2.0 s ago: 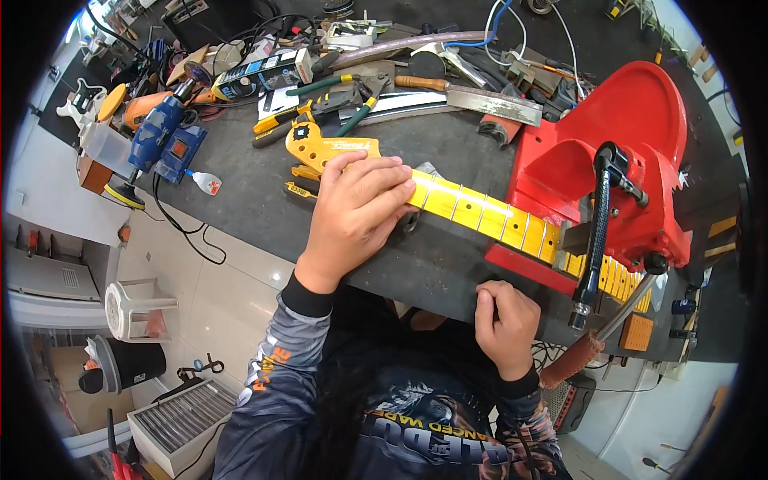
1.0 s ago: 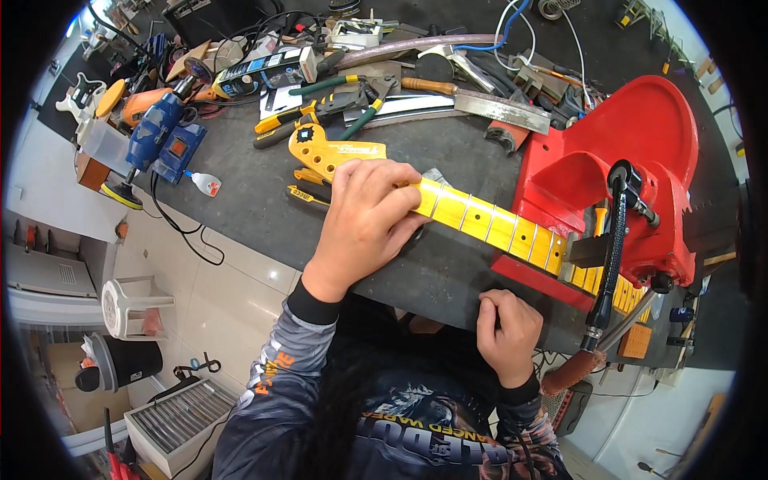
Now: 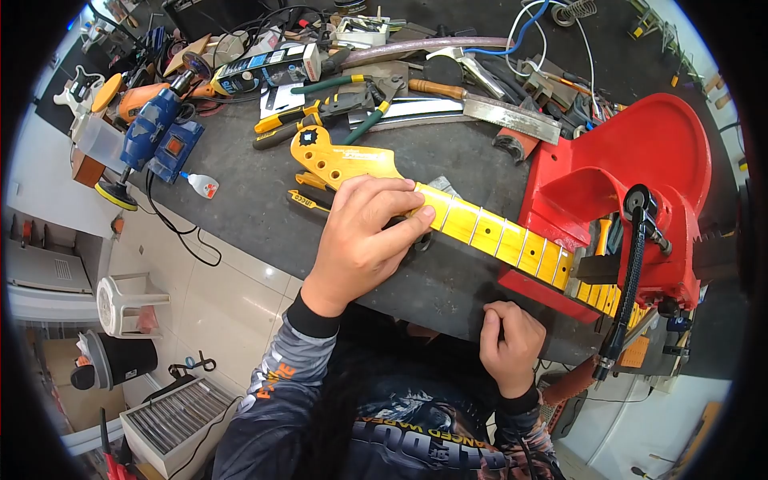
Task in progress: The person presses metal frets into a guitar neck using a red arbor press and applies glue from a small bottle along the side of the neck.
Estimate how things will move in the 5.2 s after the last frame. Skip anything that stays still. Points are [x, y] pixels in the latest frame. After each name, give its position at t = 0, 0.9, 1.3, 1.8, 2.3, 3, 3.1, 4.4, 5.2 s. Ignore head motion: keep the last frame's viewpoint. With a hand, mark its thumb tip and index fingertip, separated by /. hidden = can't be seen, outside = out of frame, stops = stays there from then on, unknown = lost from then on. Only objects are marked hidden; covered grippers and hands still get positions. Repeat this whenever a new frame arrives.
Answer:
yellow maple guitar neck: [497, 238] [497, 238] [497, 238] [497, 238] [497, 238] [497, 238] [497, 238] [497, 238] [511, 221]
steel press lever with brown grip: [604, 358] [604, 358] [604, 358] [604, 358] [604, 358] [604, 358] [604, 358] [628, 331] [638, 364]
black ratchet wrench handle: [630, 288] [630, 288] [630, 288] [630, 288] [630, 288] [630, 288] [630, 288] [683, 306] [587, 225]
left hand: [418, 226]/[426, 213] [413, 235]/[416, 231] [381, 222]/[373, 205] [376, 215]/[375, 203] [378, 232]/[373, 232] [409, 286]/[390, 298] [428, 286]/[421, 278] [684, 368]/[666, 233] [488, 277]/[520, 232]
right hand: [491, 311]/[491, 313] [491, 310]/[490, 313] [490, 311]/[490, 312] [491, 311]/[490, 312] [492, 311]/[492, 313] [483, 370]/[489, 361] [497, 427]/[506, 438] [581, 360]/[589, 355] [590, 379]/[594, 369]

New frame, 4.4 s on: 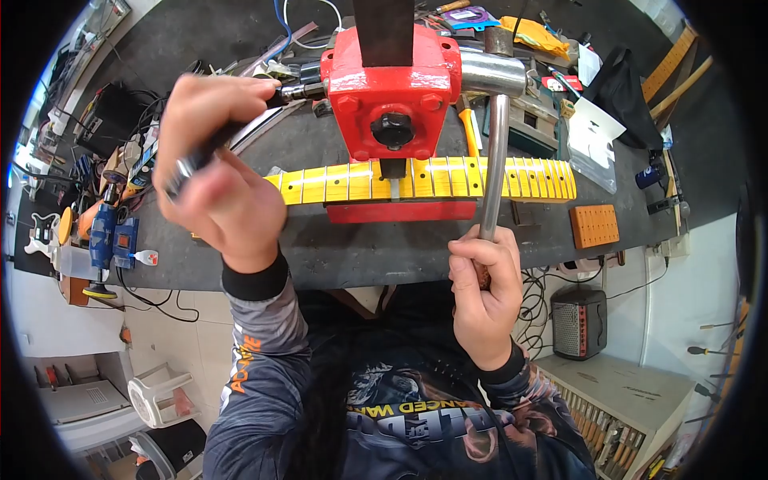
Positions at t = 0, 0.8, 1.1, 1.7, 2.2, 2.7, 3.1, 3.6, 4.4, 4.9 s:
yellow maple guitar neck: [366, 181] [366, 167] [368, 160] [370, 156] [362, 159] [356, 183] [359, 236] [350, 266] [352, 258] [351, 242]
steel press lever with brown grip: [492, 198] [497, 226] [522, 318] [471, 19] [465, 99] [465, 99] [465, 99] [465, 99] [465, 99] hidden
black ratchet wrench handle: [228, 132] [302, 143] stops
left hand: [202, 183]/[253, 93] [302, 222]/[297, 173] [299, 209]/[294, 176] [296, 210]/[291, 175] [299, 209]/[292, 175] [292, 234]/[282, 200] [272, 283]/[269, 249] [257, 306]/[249, 278] [262, 299]/[255, 271] [290, 281]/[278, 253]
right hand: [453, 258]/[453, 248] [462, 275]/[457, 261] [591, 272]/[519, 256] outside/[465, 25] [500, 209]/[505, 157] [513, 234]/[527, 186] [513, 287]/[529, 242] [509, 310]/[521, 269] [493, 297]/[503, 254] [466, 269]/[473, 231]

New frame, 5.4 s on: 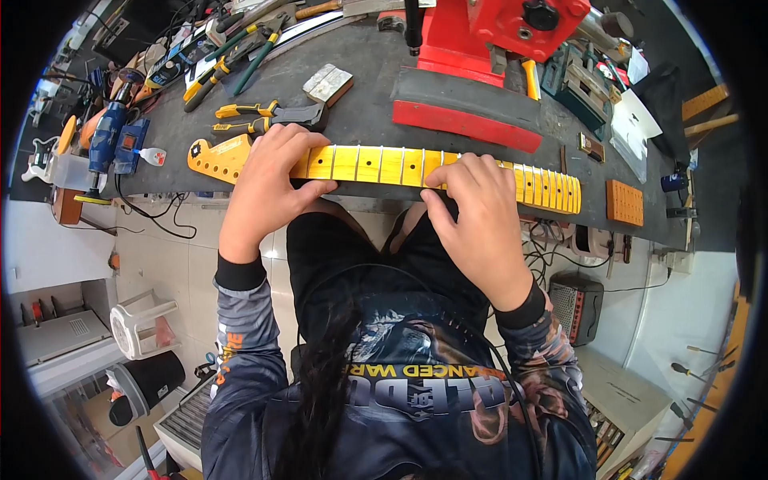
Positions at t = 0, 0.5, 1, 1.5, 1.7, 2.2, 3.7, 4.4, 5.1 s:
right hand: [432, 197]/[441, 190] [424, 191]/[431, 185] [426, 189]/[432, 184] [427, 189]/[435, 178] [425, 191]/[430, 180] [425, 190]/[430, 186] [425, 197]/[432, 190] [421, 213]/[434, 206] [418, 195]/[428, 192]

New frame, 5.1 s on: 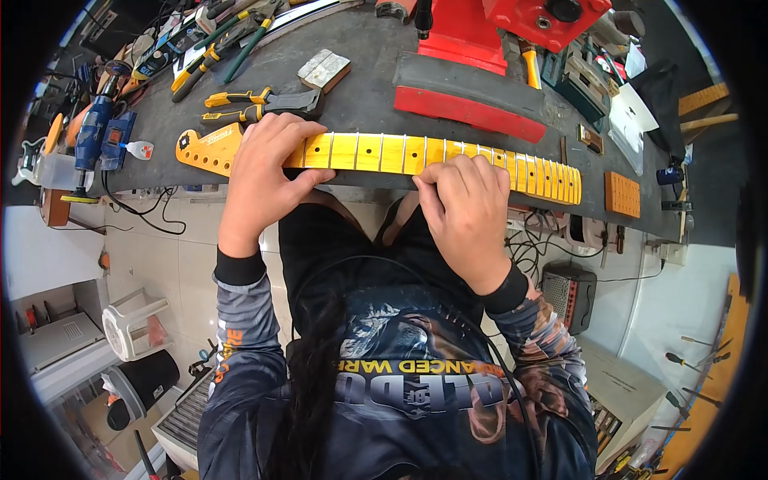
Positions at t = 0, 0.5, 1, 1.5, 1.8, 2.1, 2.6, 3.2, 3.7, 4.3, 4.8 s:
yellow maple guitar neck: [379, 154] [380, 154] [372, 156] [377, 144] [380, 144] [383, 144] [384, 145] [389, 144] [390, 144] stops
small white glue bottle with blue tip: [140, 150] [140, 150] [140, 150] [140, 150] [139, 141] [117, 152] [323, 91] [349, 106] [354, 112] [358, 111] [360, 112]
left hand: [323, 174]/[318, 133] [324, 176]/[317, 133] [290, 168]/[282, 139] [136, 140]/[113, 149] [140, 140]/[129, 139] [121, 149]/[117, 143] [265, 133]/[269, 99] [322, 129]/[311, 106] [330, 127]/[314, 115] [331, 126]/[316, 116] unknown
right hand: [421, 184]/[432, 182] [461, 210]/[482, 178] [475, 184]/[485, 162] [467, 178]/[488, 153] [467, 178]/[489, 153] [467, 176]/[490, 154] [460, 175]/[483, 153] stops

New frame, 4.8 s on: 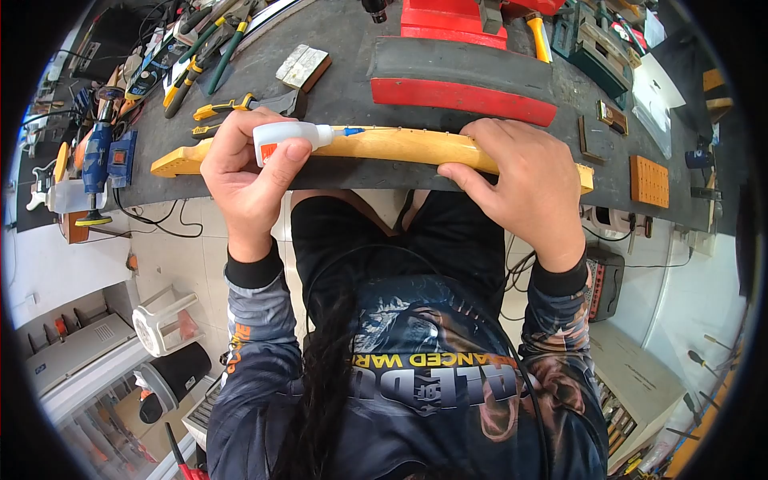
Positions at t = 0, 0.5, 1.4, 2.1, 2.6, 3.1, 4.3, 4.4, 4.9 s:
yellow maple guitar neck: [377, 144] [378, 144] hidden [380, 144] [380, 144] hidden [349, 172] [348, 177] [347, 234]
small white glue bottle with blue tip: [289, 138] [291, 138] [294, 137] [294, 136] [290, 135] [286, 134] [117, 187] [116, 197] [121, 222]

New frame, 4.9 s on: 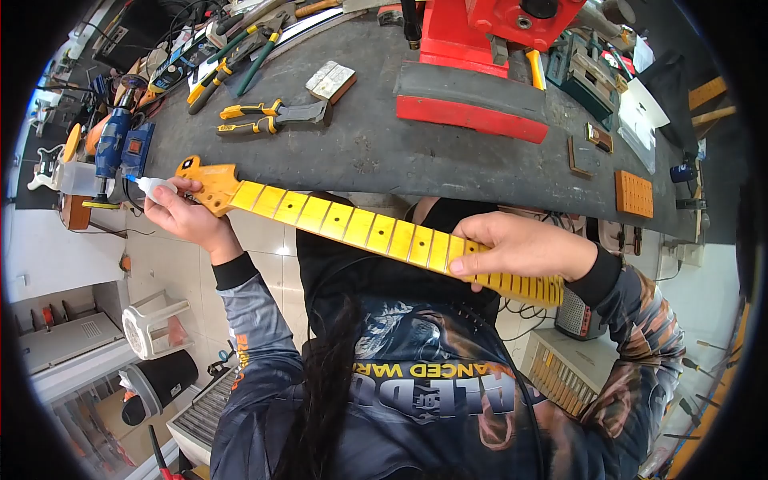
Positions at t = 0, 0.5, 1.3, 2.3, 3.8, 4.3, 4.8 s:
yellow maple guitar neck: [366, 229] [377, 164] [388, 163] stops
small white glue bottle with blue tip: [156, 188] [174, 151] [317, 156] [326, 152] stops
left hand: [154, 191]/[163, 184] [172, 165]/[177, 146] [304, 157]/[315, 137] [326, 148]/[327, 137] stops
right hand: [450, 269]/[457, 254] [472, 193]/[482, 168] [458, 182]/[469, 162] stops

